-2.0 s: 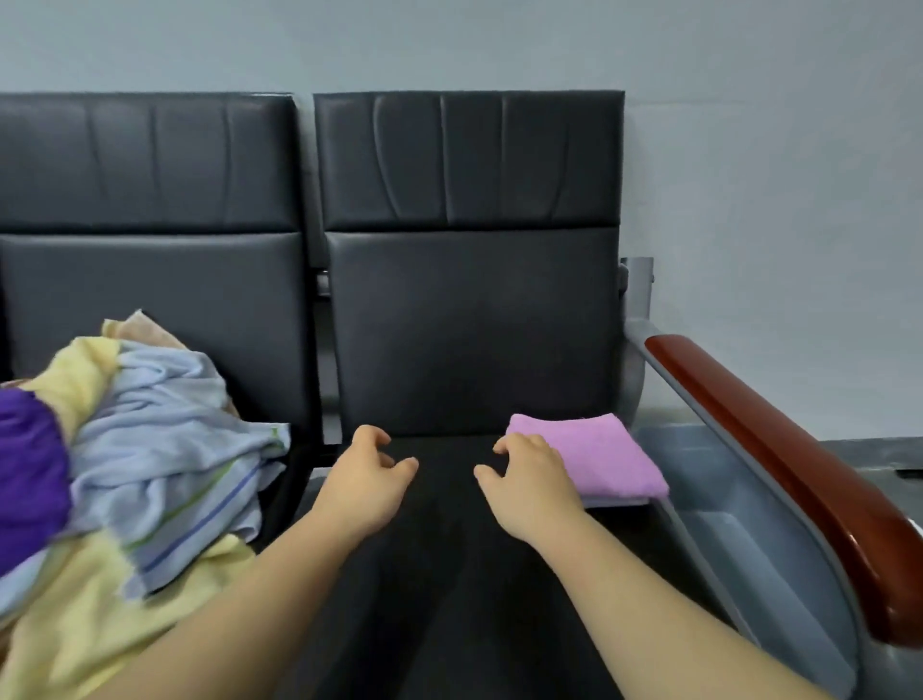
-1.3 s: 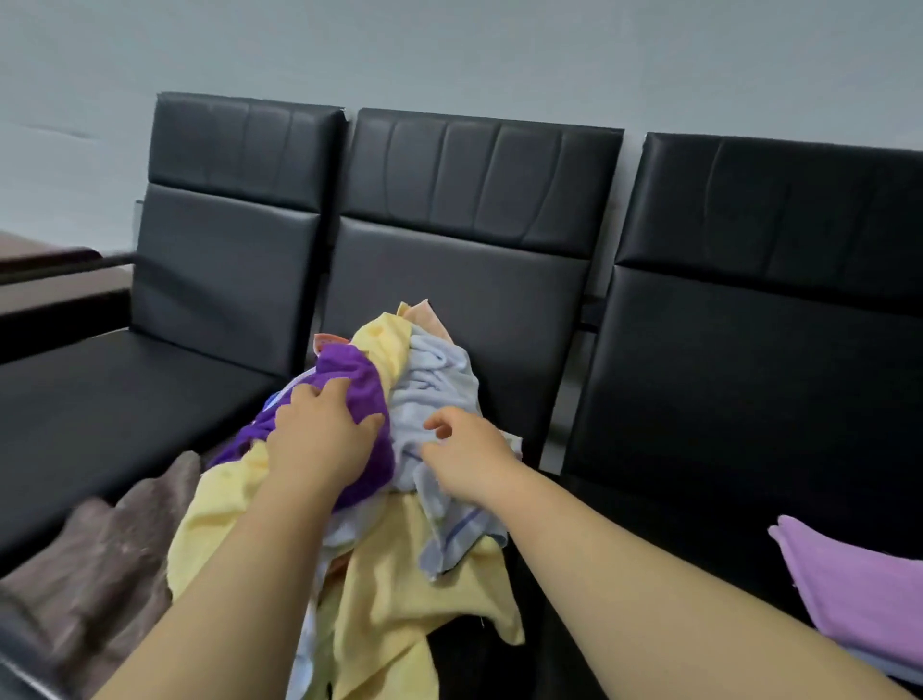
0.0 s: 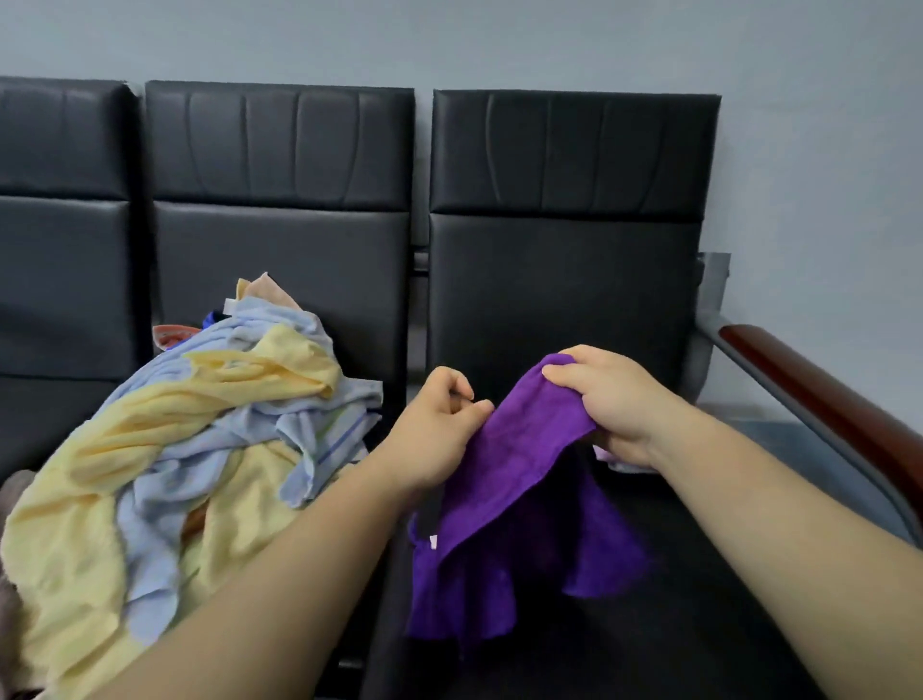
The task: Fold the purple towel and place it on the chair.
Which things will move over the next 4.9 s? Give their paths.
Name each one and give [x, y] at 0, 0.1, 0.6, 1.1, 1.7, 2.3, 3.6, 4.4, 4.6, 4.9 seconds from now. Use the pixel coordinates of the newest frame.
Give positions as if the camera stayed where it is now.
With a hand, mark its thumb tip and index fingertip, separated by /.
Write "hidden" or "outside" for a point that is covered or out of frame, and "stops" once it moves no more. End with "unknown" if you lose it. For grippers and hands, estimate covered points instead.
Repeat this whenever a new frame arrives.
purple towel: [516, 505] [537, 552] [585, 564] [593, 562] [551, 542] [527, 525] [516, 516] [546, 578] [549, 572] [542, 562]
left hand: [490, 401]/[470, 401] [497, 429]/[489, 421] [575, 515]/[561, 519] [584, 501]/[587, 492] [530, 445]/[521, 466] [448, 463]/[434, 462] [388, 484]/[383, 489] [412, 527]/[418, 536] [412, 513]/[413, 516] [414, 501]/[409, 508]
right hand: [546, 372]/[536, 376] [567, 402]/[566, 396] [593, 449]/[603, 439] [596, 456]/[592, 422] [586, 488]/[596, 477] [626, 422]/[625, 427] [611, 494]/[632, 521] [625, 520]/[630, 530] [631, 510]/[644, 526] [617, 494]/[632, 513]

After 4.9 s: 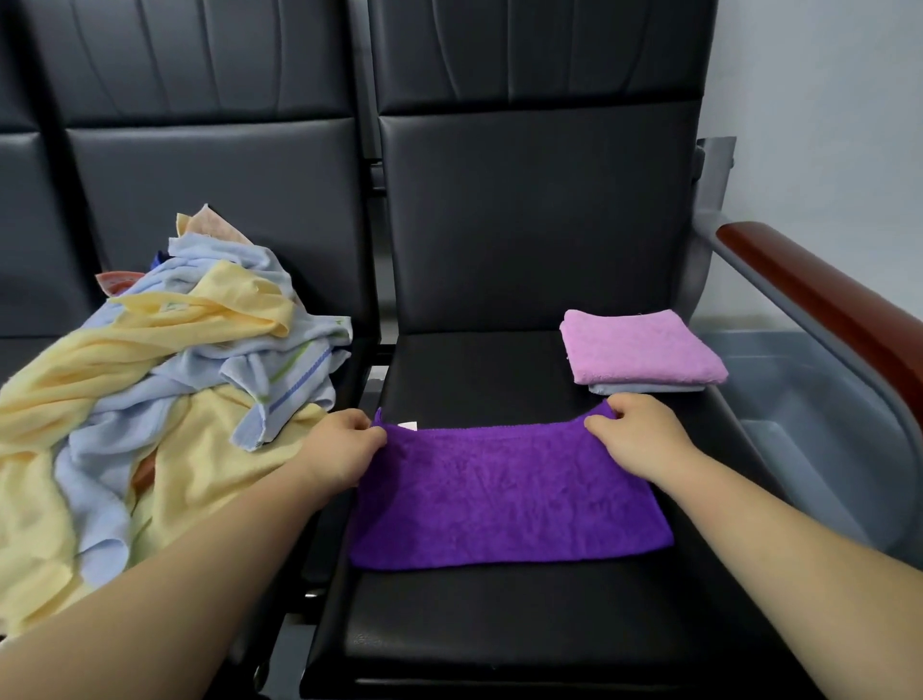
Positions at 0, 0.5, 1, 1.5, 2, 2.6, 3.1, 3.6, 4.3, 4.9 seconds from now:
purple towel: [505, 492] [502, 485] [503, 481] [500, 483] [502, 480] [489, 378] [478, 448] [488, 456] [486, 440] [479, 432]
left hand: [377, 438]/[370, 446] [375, 425]/[368, 439] [390, 432]/[373, 428] [461, 461]/[452, 437] [427, 436]/[421, 423] [371, 367]/[371, 360] [362, 498]/[373, 491] [478, 465]/[457, 452] [470, 444]/[460, 402] [498, 510]/[499, 494]
right hand: [593, 418]/[608, 437] [595, 409]/[603, 427] [585, 410]/[601, 409] [533, 442]/[529, 433] [557, 437]/[569, 414] [587, 364]/[591, 370] [581, 488]/[570, 483] [576, 451]/[566, 455] [564, 461]/[552, 454] [586, 465]/[584, 462]

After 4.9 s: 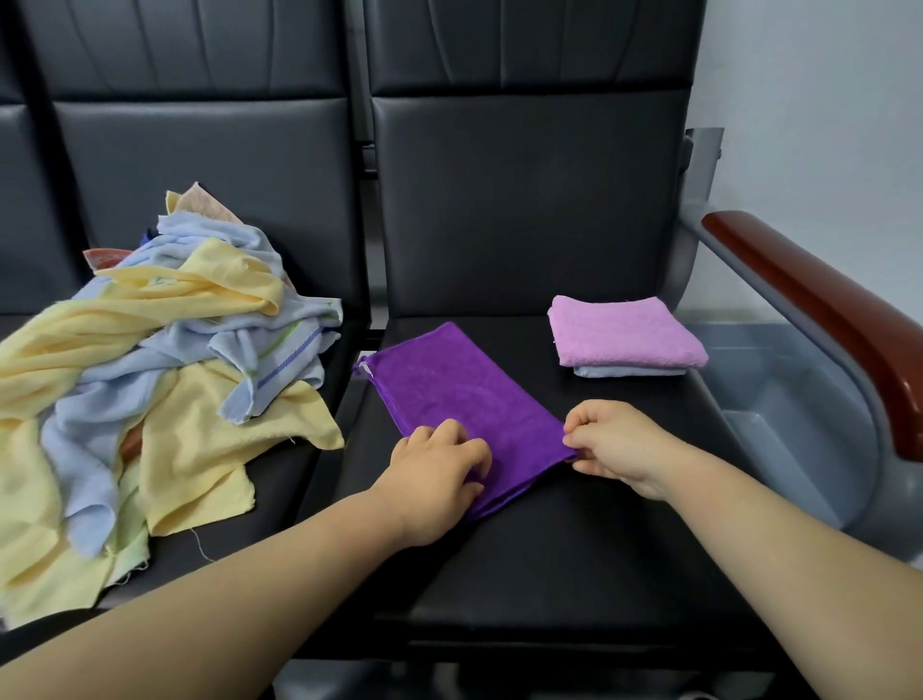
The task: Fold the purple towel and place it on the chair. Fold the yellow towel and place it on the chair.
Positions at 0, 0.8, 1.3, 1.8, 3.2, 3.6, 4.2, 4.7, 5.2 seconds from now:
purple towel: [464, 408] [472, 411] [463, 424] [457, 461] [488, 373] [610, 312] [610, 322] [621, 319] [621, 319]
yellow towel: [101, 325] [101, 325] [101, 325] [101, 325] [101, 325] [101, 325] [101, 325] [101, 325] [149, 362]
left hand: [481, 483]/[482, 468] [467, 497]/[465, 486] [409, 448]/[423, 450] [378, 427]/[386, 417] [421, 332]/[417, 347] [559, 269]/[554, 278] [546, 304]/[523, 302] [279, 307]/[255, 296] [115, 271]/[100, 271]
right hand: [568, 442]/[565, 439] [589, 461]/[573, 447] [553, 497]/[534, 458] [515, 427]/[500, 423] [546, 326]/[553, 331] [672, 271]/[682, 277] [661, 299]/[689, 308] [355, 335]/[372, 311] [212, 281]/[225, 267]

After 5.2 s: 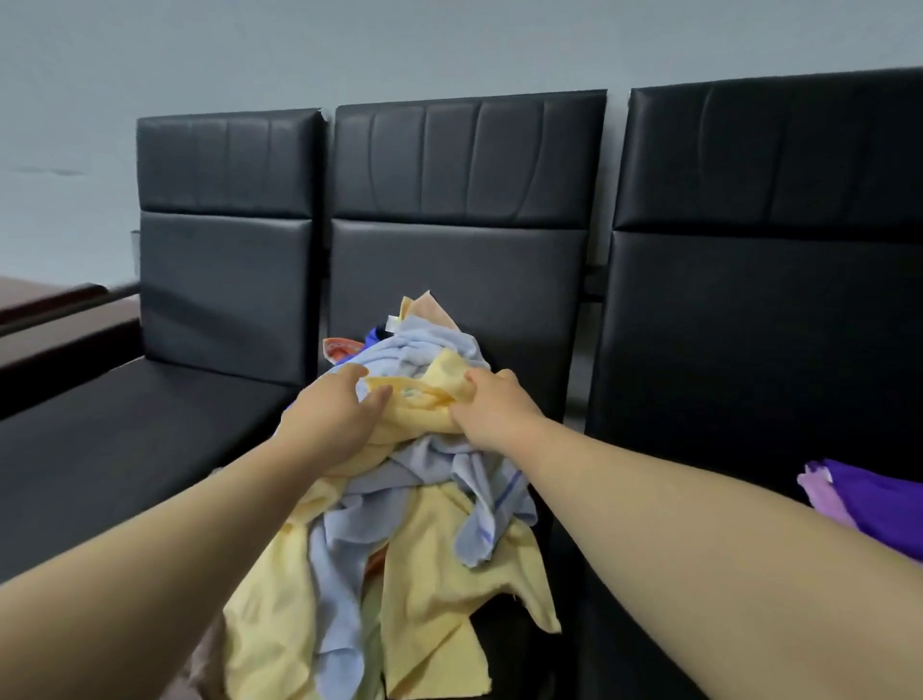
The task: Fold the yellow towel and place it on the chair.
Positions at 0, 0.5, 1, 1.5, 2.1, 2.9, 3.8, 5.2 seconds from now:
yellow towel: [361, 455] [406, 429] [575, 462] outside outside outside outside outside
left hand: [387, 385]/[365, 378] [456, 359]/[448, 371] [698, 318]/[665, 326] outside outside [915, 237]/[920, 256] outside outside
right hand: [460, 402]/[464, 384] [525, 348]/[514, 359] [819, 239]/[814, 201] outside outside outside outside outside

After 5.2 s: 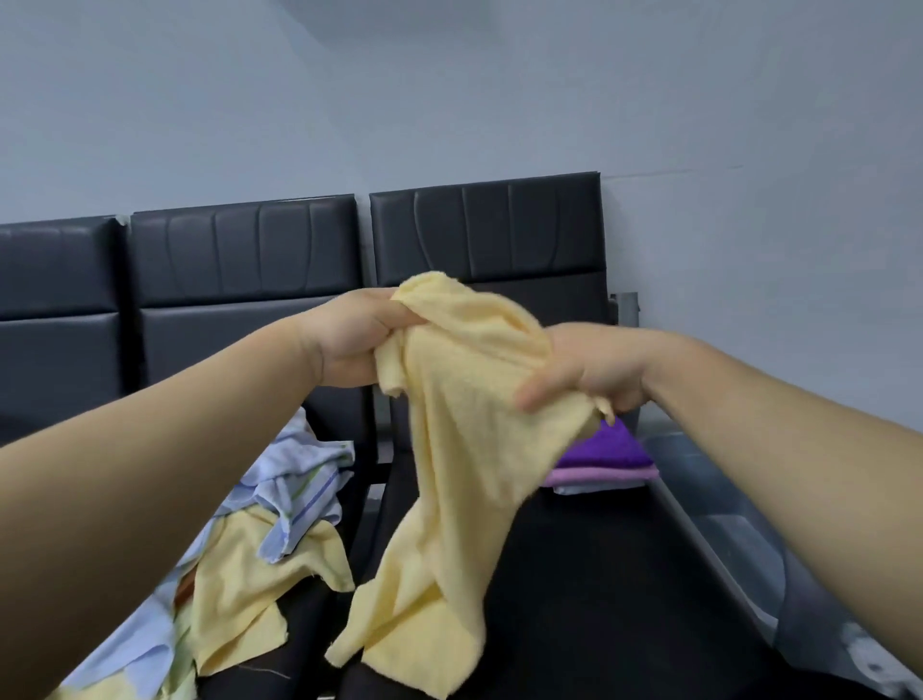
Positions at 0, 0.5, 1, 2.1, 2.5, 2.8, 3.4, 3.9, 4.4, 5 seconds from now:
yellow towel: [464, 455] [506, 432] [511, 434] [498, 433] [463, 460] [447, 386] [475, 558] [479, 634] [486, 630] [489, 637]
left hand: [446, 322]/[464, 317] [451, 327]/[476, 322] [461, 339]/[479, 338] [440, 352]/[457, 350] [414, 431]/[415, 409] [390, 385]/[384, 374] [439, 595]/[416, 569] [443, 600]/[420, 611] [402, 581]/[401, 562] [402, 566]/[380, 581]
right hand: [517, 414]/[496, 390] [532, 445]/[518, 415] [551, 450]/[550, 419] [538, 446]/[542, 427] [523, 437]/[538, 415] [513, 362]/[516, 365] [519, 570]/[533, 542] [528, 619]/[531, 609] [537, 553]/[538, 545] [531, 528]/[533, 533]

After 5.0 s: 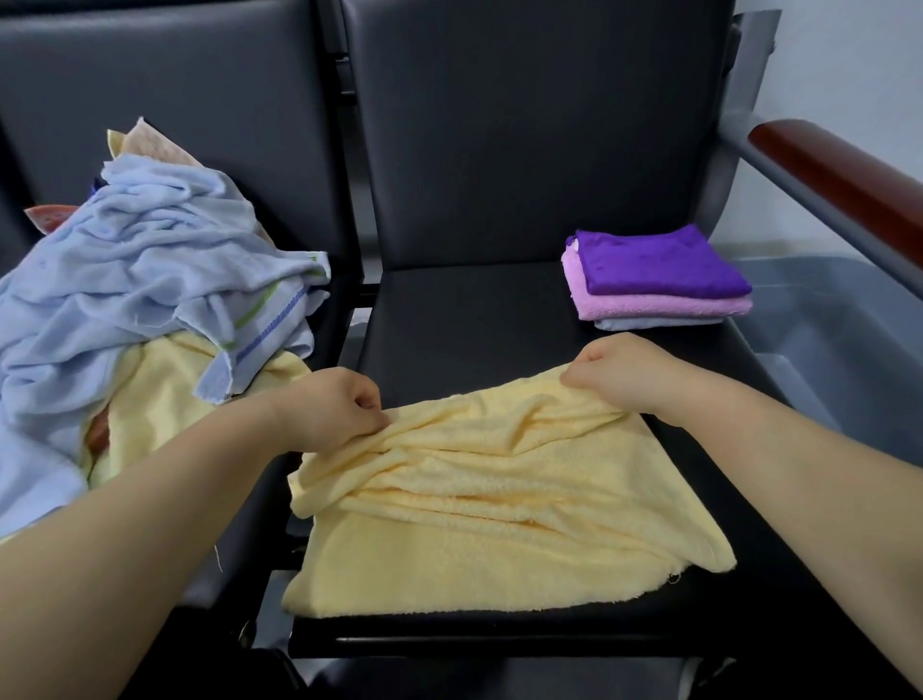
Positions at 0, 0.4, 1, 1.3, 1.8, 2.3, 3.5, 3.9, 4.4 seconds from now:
yellow towel: [502, 498] [502, 497] [501, 495] [501, 496] [498, 484] [499, 483] [474, 465] [459, 461] [440, 353]
left hand: [390, 414]/[363, 430] [401, 412]/[384, 424] [391, 410]/[374, 418] [394, 415]/[376, 420] [383, 374]/[369, 388] [374, 411]/[354, 413] [299, 402]/[261, 400] [267, 385]/[255, 398] [218, 243]/[238, 262]
right hand: [566, 374]/[567, 380] [576, 370]/[571, 366] [579, 362]/[583, 363] [580, 372]/[584, 373] [585, 367]/[578, 364] [587, 367]/[584, 369] [621, 346]/[619, 350] [615, 340]/[617, 343] [597, 230]/[598, 227]

